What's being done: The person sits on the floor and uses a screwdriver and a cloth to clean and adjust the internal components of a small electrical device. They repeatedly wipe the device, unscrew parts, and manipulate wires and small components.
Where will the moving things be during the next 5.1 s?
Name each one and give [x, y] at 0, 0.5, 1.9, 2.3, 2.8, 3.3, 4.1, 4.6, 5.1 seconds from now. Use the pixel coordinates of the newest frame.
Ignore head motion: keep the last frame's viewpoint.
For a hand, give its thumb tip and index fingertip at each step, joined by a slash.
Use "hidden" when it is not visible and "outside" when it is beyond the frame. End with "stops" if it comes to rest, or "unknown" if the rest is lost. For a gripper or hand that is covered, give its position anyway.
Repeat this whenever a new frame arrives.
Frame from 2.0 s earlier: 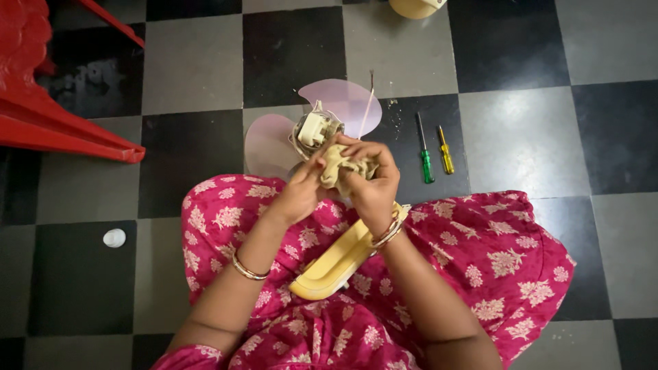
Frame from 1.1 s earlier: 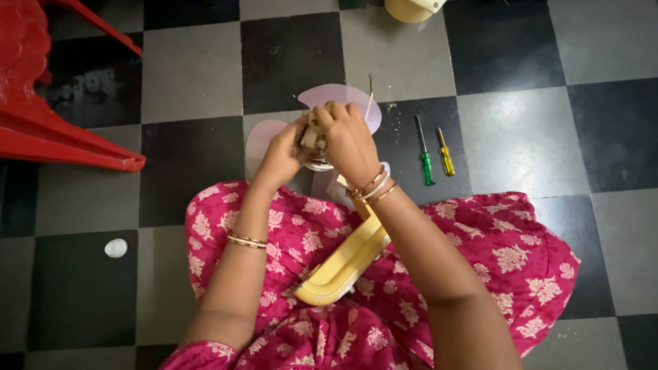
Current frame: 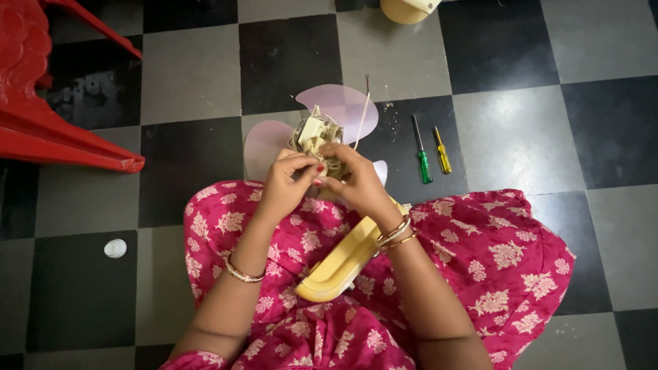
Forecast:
yellow table fan with lilac blades: [319, 144] [317, 162] [346, 152] [332, 162] [342, 158] [347, 157] stops
crumpled khaki cloth: [332, 168] [320, 125] [306, 133] [337, 122] [357, 162] [360, 137] [349, 148] [347, 167] [340, 180]
left hand: [319, 168]/[321, 160] [317, 161]/[303, 114] [314, 153]/[308, 113] [320, 158]/[315, 113] [314, 155]/[315, 116] stops
right hand: [320, 181]/[323, 158] [332, 122]/[317, 106] [314, 160]/[300, 125] [351, 140]/[340, 111] [353, 165]/[354, 145] [359, 144]/[364, 130] [349, 154]/[353, 144] [353, 184]/[349, 179] [347, 184]/[340, 171]

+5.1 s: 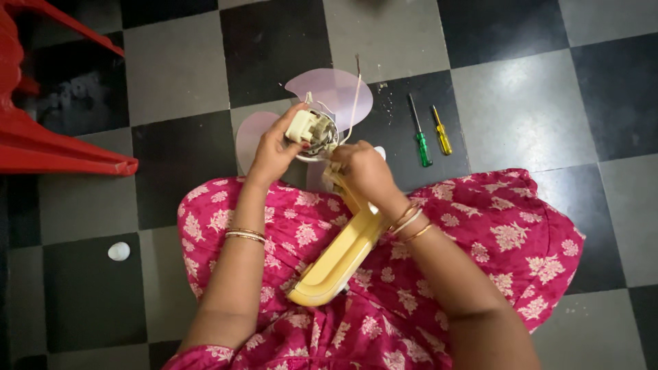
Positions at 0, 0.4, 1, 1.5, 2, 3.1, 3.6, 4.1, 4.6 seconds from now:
crumpled khaki cloth: [332, 168] [302, 184] [338, 157] [349, 152] [329, 159] [310, 161] [328, 143] [329, 144] [366, 129]
left hand: [302, 145]/[302, 102] [303, 142]/[300, 102] [303, 141]/[299, 101] [301, 139]/[299, 100] [301, 139]/[298, 99] [304, 141]/[298, 100] [305, 134]/[299, 99] [301, 122]/[298, 95] [301, 121]/[295, 92]
right hand: [339, 171]/[331, 158] [324, 189]/[307, 183] [347, 161]/[341, 151] [351, 160]/[352, 151] [325, 157]/[330, 155] [308, 180]/[310, 177] [332, 148]/[334, 139] [332, 149]/[330, 134] [368, 139]/[370, 130]

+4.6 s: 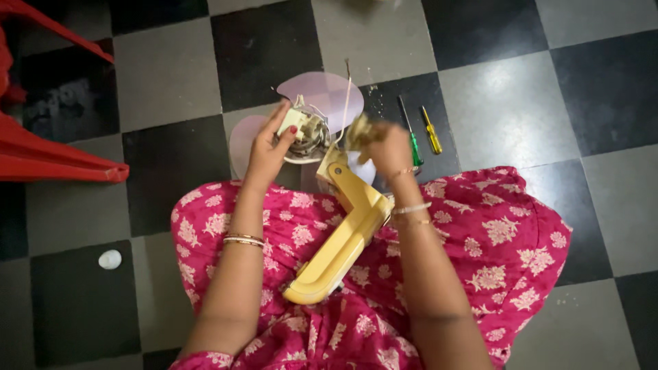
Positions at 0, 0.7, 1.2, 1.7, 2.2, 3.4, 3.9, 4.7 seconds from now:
yellow table fan with lilac blades: [309, 145] [314, 137] [310, 138] [311, 143] [306, 135] [305, 130] [305, 124] [297, 123]
crumpled khaki cloth: [359, 134] [344, 129] [335, 129] [363, 201] [284, 219] [294, 166] [321, 147] [307, 106]
left hand: [295, 127]/[288, 99] [296, 126]/[284, 116] [293, 125]/[284, 112] [290, 118]/[296, 101] [292, 100]/[302, 88] [309, 117]/[270, 89] [314, 118]/[283, 103] [307, 140]/[283, 101]
right hand: [362, 143]/[363, 135] [353, 116]/[350, 118] [339, 132]/[332, 119] [360, 201]/[359, 201] [289, 207]/[284, 209] [290, 183]/[284, 170] [305, 163]/[306, 135] [310, 128]/[307, 101]

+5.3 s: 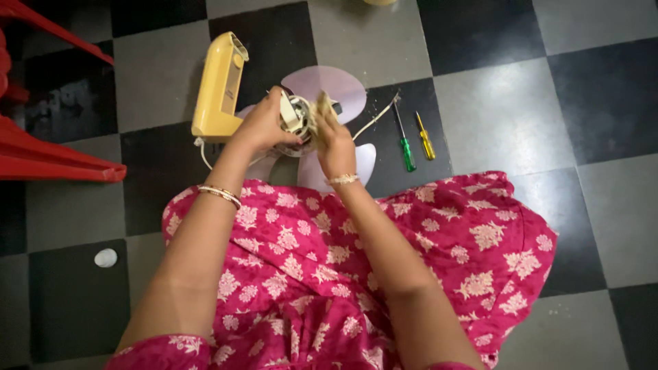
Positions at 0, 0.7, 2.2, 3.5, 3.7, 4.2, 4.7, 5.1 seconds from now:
yellow table fan with lilac blades: [296, 119] [295, 119] [293, 119] [300, 132] [304, 132] [303, 128] stops
crumpled khaki cloth: [322, 115] [317, 118] [316, 121] [311, 106] [344, 128] [444, 109] [439, 113] [439, 113]
left hand: [299, 142]/[284, 97] [297, 138]/[284, 98] [297, 139]/[285, 97] [314, 138]/[290, 106] [313, 139]/[293, 101] [300, 140]/[295, 99] [293, 137]/[301, 101] [282, 124]/[311, 105]
right hand: [316, 130]/[312, 110] [324, 145]/[313, 127] [328, 148]/[310, 137] [326, 115]/[311, 100] [355, 131]/[343, 120] [434, 126]/[450, 101] [406, 129]/[418, 123] [407, 141]/[416, 140]

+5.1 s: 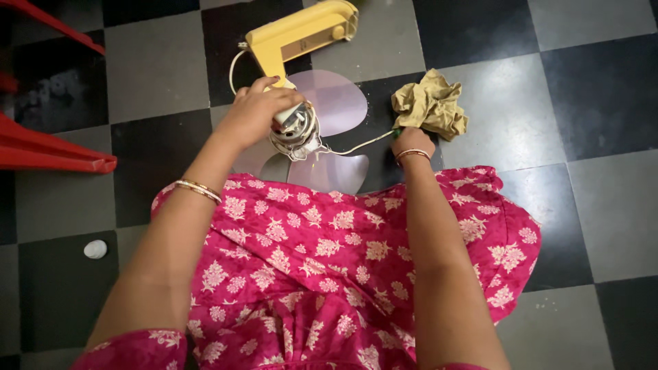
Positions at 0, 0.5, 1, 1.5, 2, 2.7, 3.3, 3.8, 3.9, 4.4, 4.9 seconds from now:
green-handled screwdriver: [397, 133] [332, 178] [310, 184] [303, 178] [299, 178] [294, 183] [283, 181] [273, 189] [274, 185] [268, 169] [263, 189]
left hand: [273, 115]/[302, 97] [266, 129]/[283, 102] [262, 131]/[285, 103] [264, 132]/[286, 103] [264, 133]/[286, 103] [264, 138]/[287, 106] [265, 137]/[285, 104] [263, 137]/[298, 102] stops
right hand: [398, 137]/[408, 136] [342, 184]/[335, 185] [329, 180]/[322, 181] [329, 179]/[322, 178] [328, 178]/[321, 179] [335, 162]/[327, 181] [310, 175]/[317, 180] [321, 183]/[306, 180] [323, 181]/[309, 177] [316, 183]/[319, 168] [327, 186]/[311, 185]

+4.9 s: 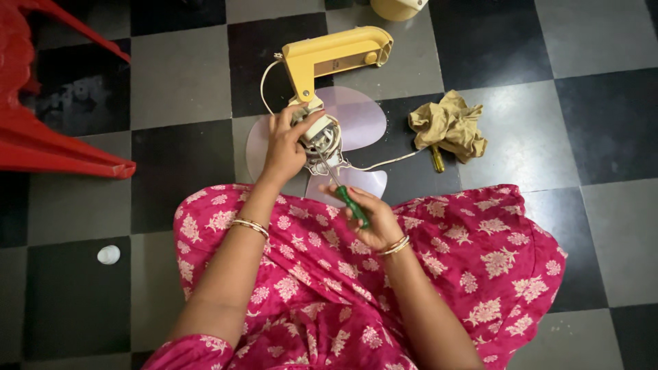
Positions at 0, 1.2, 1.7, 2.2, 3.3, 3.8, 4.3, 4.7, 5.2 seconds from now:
green-handled screwdriver: [341, 191] [335, 197] [343, 191] [353, 187] [346, 191] [345, 186] [342, 196] [344, 192] [349, 161]
left hand: [289, 146]/[324, 114] [290, 149]/[322, 114] [291, 148]/[319, 115] [290, 150]/[318, 117] [290, 150]/[318, 115] [291, 149]/[317, 114] [290, 151]/[319, 116] [293, 150]/[320, 115] [283, 152]/[274, 113]
right hand: [350, 195]/[334, 193] [347, 202]/[333, 198] [350, 186]/[341, 191] [363, 188]/[357, 178] [356, 180]/[342, 190] [346, 185]/[344, 191] [349, 189]/[333, 195] [337, 196]/[345, 189] [333, 153]/[325, 155]

